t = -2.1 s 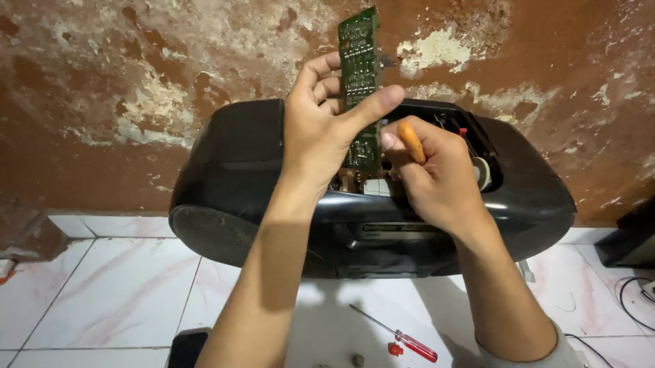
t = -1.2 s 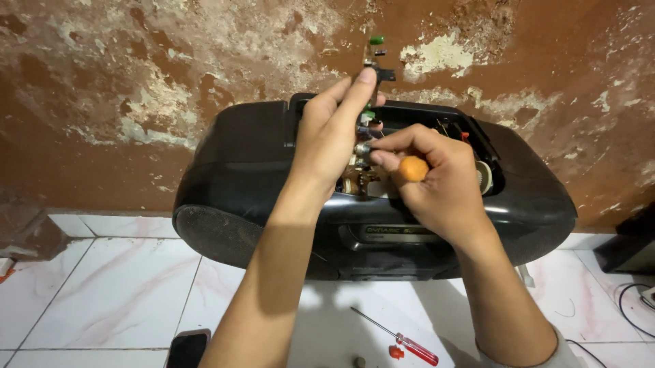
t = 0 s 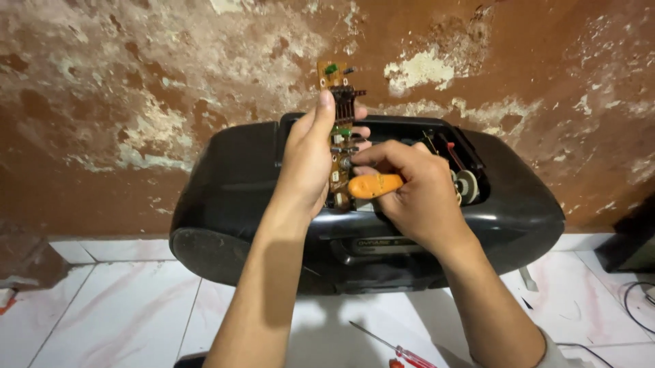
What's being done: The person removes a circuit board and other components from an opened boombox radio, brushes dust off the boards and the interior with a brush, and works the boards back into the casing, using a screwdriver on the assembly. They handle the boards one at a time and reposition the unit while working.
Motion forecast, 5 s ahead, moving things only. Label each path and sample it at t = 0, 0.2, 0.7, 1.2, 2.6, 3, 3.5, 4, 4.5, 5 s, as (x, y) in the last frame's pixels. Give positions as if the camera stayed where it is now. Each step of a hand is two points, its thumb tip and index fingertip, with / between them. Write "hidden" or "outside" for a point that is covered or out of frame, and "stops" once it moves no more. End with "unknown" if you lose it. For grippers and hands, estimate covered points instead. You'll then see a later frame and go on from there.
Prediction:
green and tan circuit board: (340, 135) (341, 135) (349, 132) (334, 116) (322, 132) (327, 133) (326, 132) (341, 109) (353, 104) (351, 98)
orange-handled brush: (389, 183) (387, 184) (386, 183) (406, 170) (395, 178) (398, 178) (402, 192) (433, 154) (451, 143) (449, 146)
left hand: (321, 96)/(359, 110) (321, 95)/(356, 107) (337, 101)/(364, 99) (306, 91)/(344, 75) (294, 99)/(326, 98) (296, 95)/(336, 114) (299, 98)/(326, 103) (322, 92)/(316, 91) (339, 102)/(309, 91) (346, 97)/(315, 88)
right hand: (362, 174)/(359, 165) (363, 174)/(361, 166) (368, 168)/(377, 179) (395, 156)/(383, 159) (378, 163)/(372, 133) (380, 162)/(373, 133) (371, 171)/(373, 133) (396, 141)/(387, 135) (406, 123)/(390, 145) (407, 129)/(391, 151)

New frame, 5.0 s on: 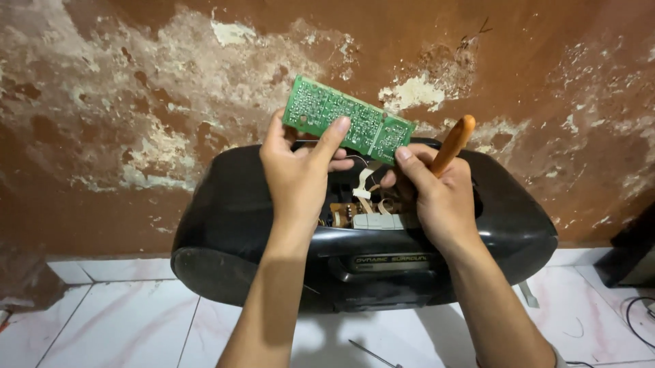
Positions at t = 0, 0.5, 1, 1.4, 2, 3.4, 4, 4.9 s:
green and tan circuit board: (348, 120) (347, 119) (349, 120) (343, 117) (329, 132) (333, 133) (342, 120) (338, 123)
orange-handled brush: (441, 163) (441, 164) (443, 164) (439, 169) (433, 174) (428, 178) (432, 173) (433, 171)
left hand: (344, 119)/(315, 110) (340, 117)/(318, 112) (342, 119)/(317, 111) (333, 121)/(297, 101) (323, 140)/(306, 82) (338, 157)/(315, 81) (351, 131)/(332, 117) (356, 128)/(327, 108)
right hand: (402, 147)/(387, 168) (399, 152)/(398, 144) (401, 153)/(403, 142) (386, 161)/(397, 138) (381, 173)/(385, 149) (391, 167)/(393, 154) (394, 161)/(398, 157) (395, 154)/(388, 161)

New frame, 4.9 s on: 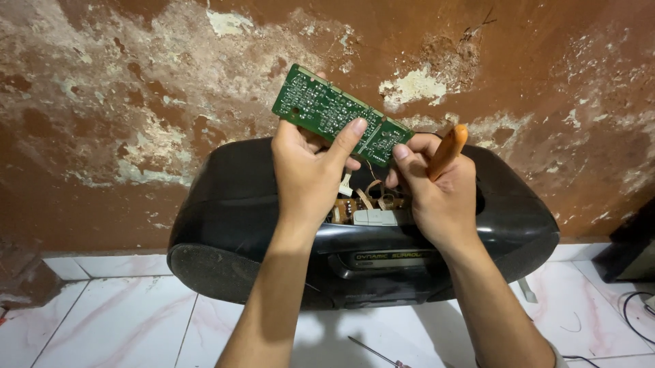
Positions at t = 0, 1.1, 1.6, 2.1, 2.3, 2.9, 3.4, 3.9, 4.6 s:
green and tan circuit board: (341, 114) (339, 121) (338, 118) (338, 115) (340, 115) (342, 109) (342, 107) (331, 118) (329, 119)
orange-handled brush: (438, 165) (438, 165) (435, 167) (438, 166) (437, 171) (433, 173) (434, 172) (427, 175) (422, 180)
left hand: (360, 120)/(330, 99) (354, 119)/(334, 121) (352, 120)/(332, 122) (356, 118)/(333, 120) (355, 116)/(330, 114) (355, 117)/(307, 83) (359, 118)/(308, 84) (330, 109)/(354, 100) (321, 121)/(351, 102)
right hand: (399, 147)/(392, 154) (394, 148)/(388, 162) (393, 150)/(388, 163) (394, 150)/(390, 149) (391, 154)/(390, 146) (382, 160)/(387, 139) (387, 159)/(390, 139) (379, 172)/(384, 146) (372, 177)/(383, 155)

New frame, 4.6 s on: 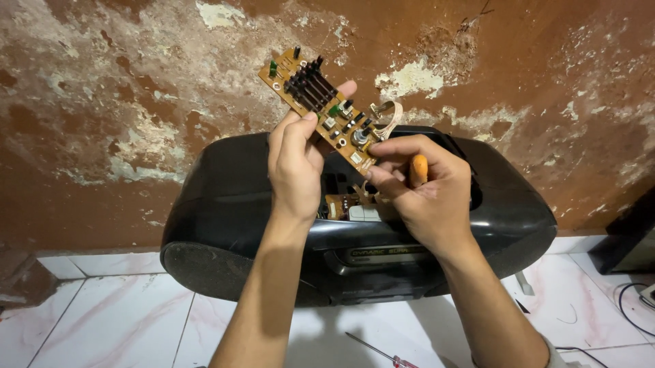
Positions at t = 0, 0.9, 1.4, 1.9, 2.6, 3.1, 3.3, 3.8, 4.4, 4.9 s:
green and tan circuit board: (321, 113) (351, 87) (359, 85) (366, 85) (366, 89) (382, 87) (382, 93) (365, 108) (356, 117) (355, 123)
orange-handled brush: (418, 175) (441, 161) (447, 154) (452, 149) (449, 149) (444, 141) (435, 135) (423, 139) (410, 143) (400, 152)
left hand: (313, 115)/(344, 95) (344, 115)/(309, 79) (349, 122)/(325, 73) (368, 147)/(330, 63) (366, 155)/(333, 60) (364, 141)/(361, 92) (360, 142)/(363, 94) (352, 124)/(343, 88) (352, 130)/(333, 89) (356, 137)/(332, 90)
right hand: (367, 172)/(377, 149) (393, 143)/(396, 128) (401, 152)/(393, 141) (403, 152)/(394, 145) (404, 156)/(397, 150) (402, 149)/(397, 148) (402, 147)/(396, 139) (389, 140)/(385, 144) (378, 150)/(379, 156) (375, 159)/(381, 158)

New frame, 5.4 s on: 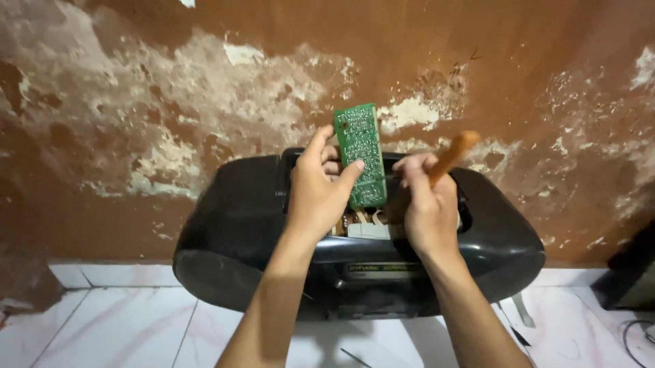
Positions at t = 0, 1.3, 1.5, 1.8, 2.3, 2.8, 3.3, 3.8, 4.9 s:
green and tan circuit board: (360, 155) (338, 138) (331, 137) (338, 138) (343, 146) (363, 168) (362, 169) (364, 173) (353, 154)
orange-handled brush: (440, 169) (406, 205) (438, 194) (414, 193) (420, 200) (433, 192) (410, 203) (412, 194) (404, 195)
left hand: (359, 167)/(343, 128) (335, 150)/(310, 119) (329, 147)/(308, 121) (339, 154)/(315, 123) (347, 167)/(323, 125) (367, 188)/(339, 137) (353, 188)/(337, 138) (363, 193)/(347, 138) (358, 177)/(326, 126)
right hand: (412, 159)/(396, 167) (362, 189)/(364, 172) (410, 160)/(409, 150) (378, 176)/(378, 169) (387, 169)/(379, 166) (411, 162)/(407, 156) (370, 182)/(368, 181) (382, 170)/(380, 161) (374, 176)/(371, 174)

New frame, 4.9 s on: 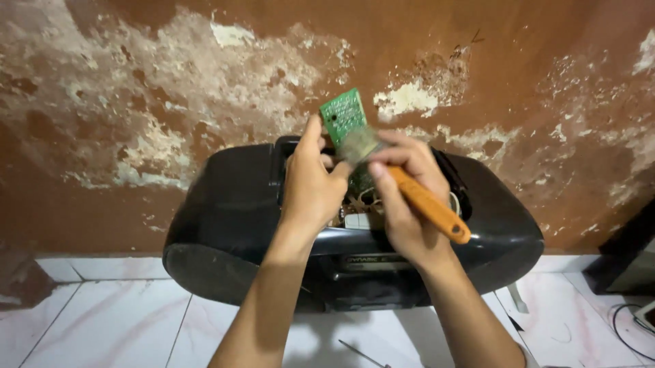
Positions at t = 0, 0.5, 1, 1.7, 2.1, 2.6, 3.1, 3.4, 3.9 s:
green and tan circuit board: (350, 139) (337, 126) (329, 126) (325, 119) (324, 115) (332, 115) (329, 117) (329, 116) (320, 125)
orange-handled brush: (405, 183) (439, 175) (415, 183) (417, 190) (415, 189) (406, 205) (426, 200) (421, 207) (414, 186)
left hand: (355, 164)/(321, 109) (345, 147)/(310, 102) (341, 147)/(308, 111) (339, 139)/(305, 99) (339, 137)/(304, 98) (344, 138)/(304, 98) (343, 139)/(304, 101) (341, 138)/(302, 101) (320, 127)/(296, 104)
right hand: (374, 163)/(370, 160) (419, 148)/(418, 140) (391, 157)/(395, 145) (395, 162)/(394, 149) (388, 164)/(385, 149) (361, 184)/(353, 180) (402, 163)/(390, 159) (381, 176)/(371, 172) (393, 163)/(381, 139)

